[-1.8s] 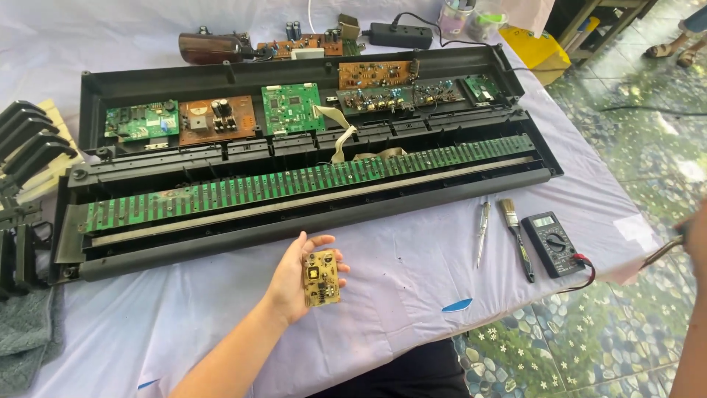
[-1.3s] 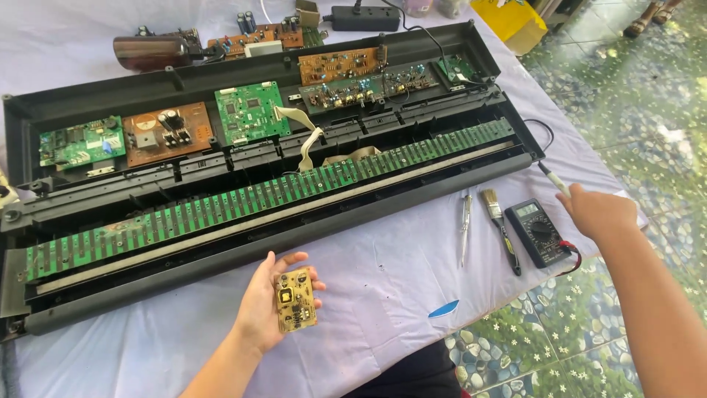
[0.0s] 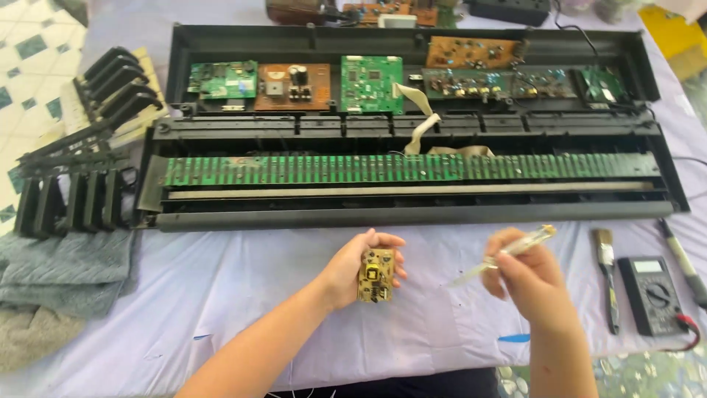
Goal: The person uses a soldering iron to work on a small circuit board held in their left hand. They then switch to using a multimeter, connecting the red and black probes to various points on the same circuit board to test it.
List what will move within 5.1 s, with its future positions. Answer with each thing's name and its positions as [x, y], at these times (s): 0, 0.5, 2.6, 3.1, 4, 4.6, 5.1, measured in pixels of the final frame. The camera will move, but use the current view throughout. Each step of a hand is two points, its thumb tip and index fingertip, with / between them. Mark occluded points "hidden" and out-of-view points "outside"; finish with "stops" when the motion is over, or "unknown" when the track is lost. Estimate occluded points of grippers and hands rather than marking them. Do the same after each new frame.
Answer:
small yellow circuit board: [376, 275] [369, 262] [370, 260] [383, 268] [376, 266] stops
clear tester screwdriver: [503, 255] [431, 220] [561, 277] stops
red multimeter probe: hidden hidden hidden hidden [453, 358] [428, 311] [412, 238]
black multimeter probe: hidden hidden hidden hidden [446, 367] [386, 321] [365, 233]
left hand: [373, 230]/[399, 242] [363, 220]/[391, 238] [373, 221]/[395, 236] [392, 240]/[402, 244] [431, 377]/[434, 362] [396, 325]/[400, 311] [371, 237]/[372, 231]
right hand: [496, 255]/[488, 254] [421, 215]/[416, 225] unknown

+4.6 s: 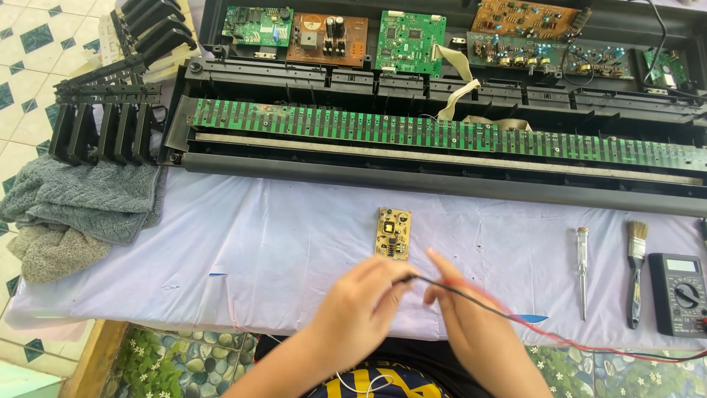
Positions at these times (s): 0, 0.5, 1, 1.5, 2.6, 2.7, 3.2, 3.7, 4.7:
red multimeter probe: [440, 282] [433, 209] [423, 191] [415, 198] [401, 207] stops
black multimeter probe: [398, 281] [386, 196] [376, 182] [379, 189] [364, 202] stops
left hand: [407, 286]/[414, 274] [391, 202]/[393, 195] [379, 190]/[382, 184] [381, 197]/[389, 193] [383, 205]/[391, 202] [383, 203]/[392, 201] [382, 201]/[393, 199] [386, 208]/[395, 205] [388, 208]/[395, 203]
right hand: [439, 296]/[427, 254] [455, 162]/[426, 201] [427, 195]/[418, 184] [408, 201]/[406, 191] [399, 209]/[397, 208] [399, 210]/[396, 210] [398, 211]/[395, 211] [400, 208]/[398, 209] [398, 213]/[395, 213]

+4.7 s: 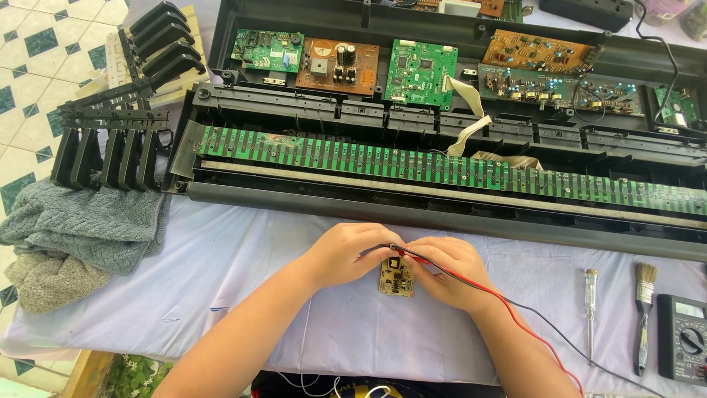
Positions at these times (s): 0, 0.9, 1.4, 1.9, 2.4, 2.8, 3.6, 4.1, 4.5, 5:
red multimeter probe: [410, 254] [413, 252] [415, 252] [412, 249] [415, 246] [415, 243] [419, 245] [428, 242] stops
right hand: [408, 256]/[405, 256] [408, 253]/[409, 255] [411, 249]/[411, 251] [410, 249]/[411, 249] [410, 246]/[410, 245] [411, 246]/[411, 244] [412, 248]/[411, 249] [420, 241]/[420, 242] stops

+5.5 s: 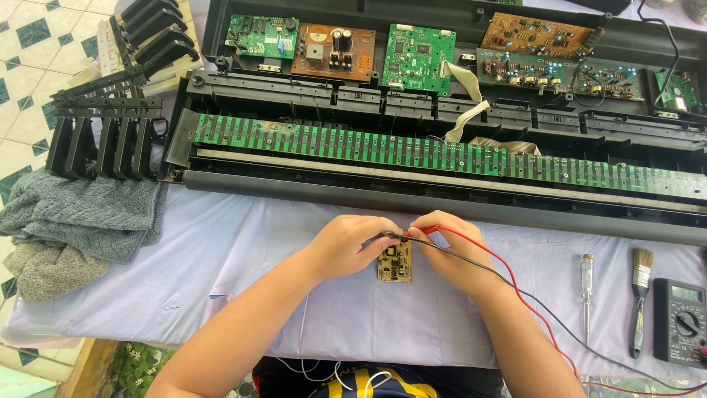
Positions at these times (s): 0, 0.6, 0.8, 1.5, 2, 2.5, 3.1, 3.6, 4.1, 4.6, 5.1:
red multimeter probe: [421, 231] [420, 231] [420, 232] [419, 232] [420, 232] [421, 230] [419, 234] [420, 231] [421, 234] [418, 237] [418, 246]

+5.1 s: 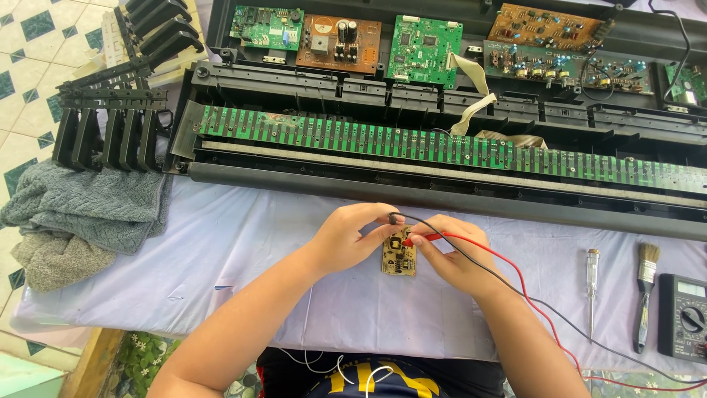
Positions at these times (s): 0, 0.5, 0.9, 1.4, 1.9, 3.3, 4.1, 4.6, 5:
red multimeter probe: [423, 239] [423, 236] [425, 234] [424, 230] [427, 218] [440, 224] [413, 244] [404, 239] [399, 237]
right hand: [414, 236]/[414, 234] [411, 235]/[410, 233] [414, 231]/[414, 232] [414, 226]/[415, 224] [422, 212]/[421, 213] [432, 208]/[426, 213] [404, 254]/[403, 247] [398, 251]/[401, 243] [392, 248]/[401, 243]

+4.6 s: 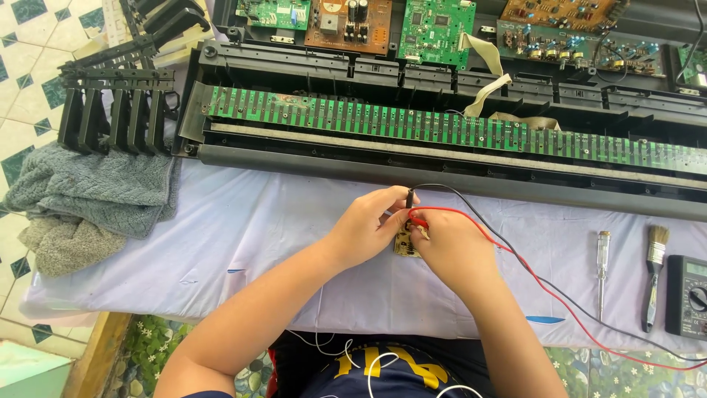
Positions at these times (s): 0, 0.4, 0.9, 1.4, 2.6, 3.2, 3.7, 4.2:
red multimeter probe: [419, 221] [413, 220] [419, 227] [423, 236] [443, 217] [442, 225] [438, 239] [440, 237]
black multimeter probe: [409, 201] [403, 197] [403, 198] [405, 196] [401, 196] [396, 201] [380, 237] [392, 243]
left hand: [414, 212]/[417, 203] [408, 208]/[413, 200] [408, 208]/[412, 203] [407, 207]/[411, 204] [406, 208]/[411, 201] [404, 210]/[408, 202] [399, 232]/[403, 229] [399, 236]/[402, 240]
right hand: [413, 233]/[415, 225] [407, 231]/[415, 225] [405, 233]/[417, 237] [409, 232]/[409, 235] [437, 203]/[433, 222] [442, 210]/[435, 229] [424, 232]/[427, 237] [425, 227]/[429, 236]

